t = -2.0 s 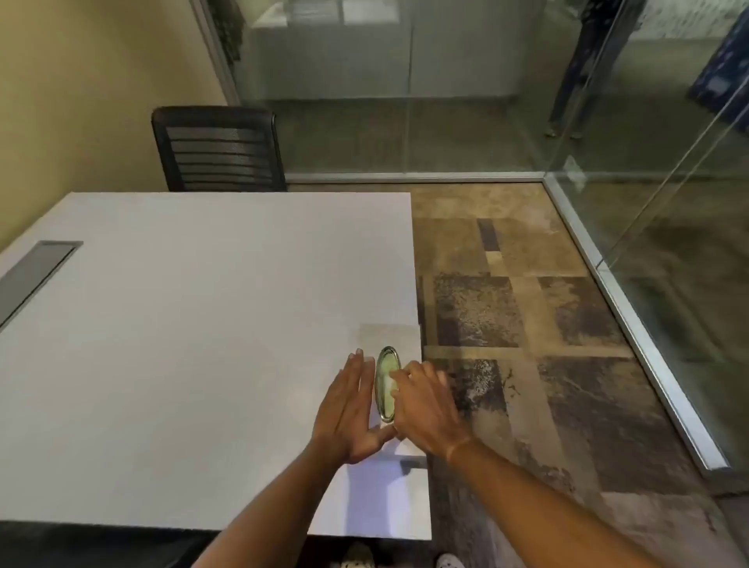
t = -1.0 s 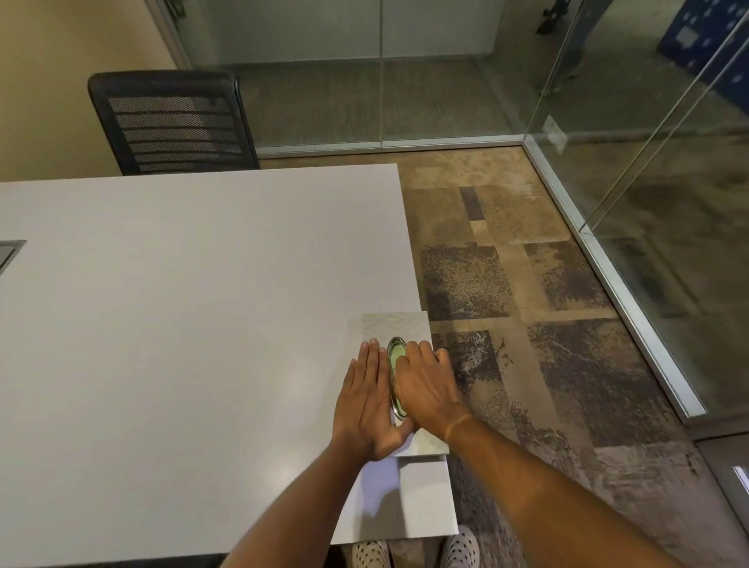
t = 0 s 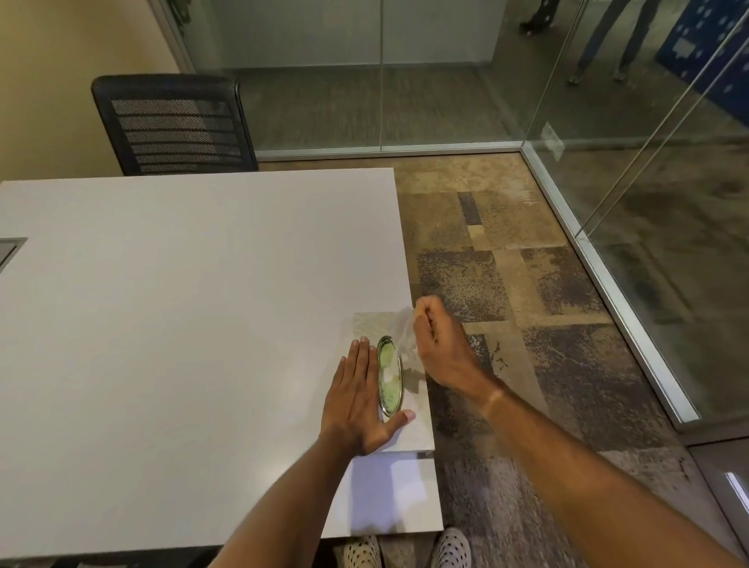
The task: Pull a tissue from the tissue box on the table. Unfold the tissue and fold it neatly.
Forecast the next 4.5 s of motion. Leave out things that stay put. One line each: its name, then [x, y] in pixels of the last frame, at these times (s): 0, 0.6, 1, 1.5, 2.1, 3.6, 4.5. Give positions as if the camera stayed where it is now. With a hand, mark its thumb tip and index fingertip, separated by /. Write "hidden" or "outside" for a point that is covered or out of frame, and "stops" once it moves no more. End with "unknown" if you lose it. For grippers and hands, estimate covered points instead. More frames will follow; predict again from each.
white tissue: [406, 340] [421, 310] [429, 277] [419, 259] [446, 272] [458, 245] [456, 235]
left hand: [413, 407]/[374, 344] [412, 400]/[372, 338] [386, 281]/[389, 272] [388, 233]/[392, 244] [387, 233]/[389, 244] [414, 224]/[421, 235] [412, 190]/[400, 209]
right hand: [416, 311]/[413, 324] [454, 277]/[437, 279] [462, 233]/[448, 252] [425, 251]/[425, 243] [475, 252]/[456, 256] [479, 230]/[478, 223] [512, 220]/[515, 215]

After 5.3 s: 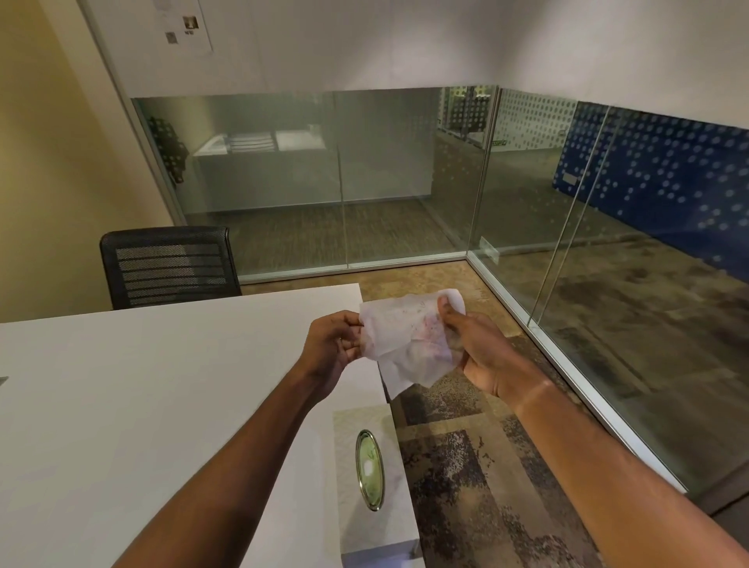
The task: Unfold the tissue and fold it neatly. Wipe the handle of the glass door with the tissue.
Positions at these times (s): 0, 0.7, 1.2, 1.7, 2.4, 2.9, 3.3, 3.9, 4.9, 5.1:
white tissue: [410, 340] [407, 331] [422, 340] [579, 391] outside outside outside outside outside outside
left hand: [354, 332]/[368, 333] [354, 296]/[356, 300] [385, 297]/[381, 296] [515, 333]/[506, 306] outside outside outside outside outside outside
right hand: [436, 300]/[419, 321] [446, 301]/[451, 332] [436, 330]/[443, 325] [601, 350]/[586, 376] outside outside outside outside outside outside

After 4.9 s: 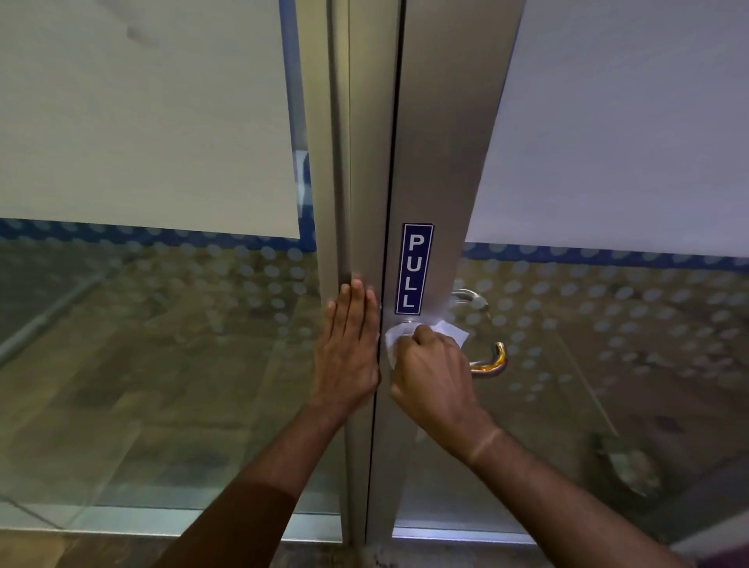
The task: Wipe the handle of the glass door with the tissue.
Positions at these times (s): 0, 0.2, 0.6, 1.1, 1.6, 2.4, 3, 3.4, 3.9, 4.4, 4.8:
white tissue: [424, 334] [428, 338] [404, 343] [423, 350] [465, 358] [481, 365] [474, 423] [445, 462] [426, 390] [407, 340] [406, 328]
right hand: [414, 384]/[411, 375] [420, 388]/[413, 371] [411, 364]/[406, 349] [424, 376]/[418, 358] [467, 383]/[450, 358] [507, 386]/[485, 362] [496, 420]/[472, 428] [469, 456]/[449, 456] [444, 378]/[420, 356] [411, 345]/[414, 325] [405, 351]/[402, 337]

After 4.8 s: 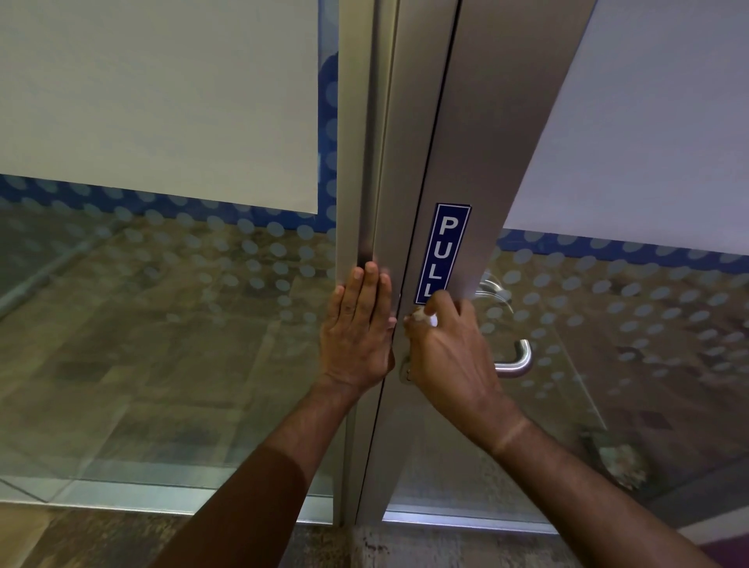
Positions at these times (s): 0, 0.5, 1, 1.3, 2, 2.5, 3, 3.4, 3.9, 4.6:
white tissue: [424, 319] hidden hidden hidden [475, 328] [469, 330] [407, 341] [411, 374] [417, 421] [444, 337]
right hand: [422, 344]/[418, 329] [412, 331]/[416, 322] [417, 324]/[417, 319] [417, 321]/[429, 321] [479, 315]/[480, 294] [457, 340]/[465, 309] [406, 341]/[409, 336] [420, 369]/[426, 364] [421, 424]/[410, 417] [436, 347]/[448, 334]

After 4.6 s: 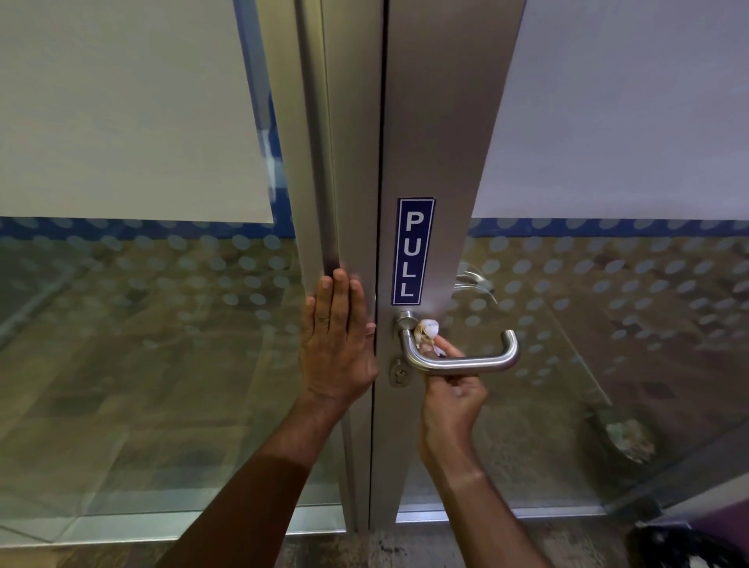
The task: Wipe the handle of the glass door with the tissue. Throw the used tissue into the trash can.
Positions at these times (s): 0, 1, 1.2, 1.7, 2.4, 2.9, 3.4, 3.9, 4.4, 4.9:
white tissue: [427, 335] [430, 383] [426, 364] [430, 343] [418, 377] [446, 386] [521, 412] outside outside outside
left hand: [367, 318]/[349, 278] [368, 318]/[350, 277] [367, 317]/[350, 276] [367, 317]/[351, 275] [366, 317]/[351, 275] [380, 369]/[360, 313] [480, 454]/[473, 385] [687, 523]/[674, 439] outside outside
right hand: [419, 346]/[430, 331] [437, 380]/[433, 366] [421, 368]/[430, 354] [422, 344]/[428, 329] [420, 376]/[431, 378] [440, 390]/[445, 380] [522, 419]/[527, 412] outside outside outside

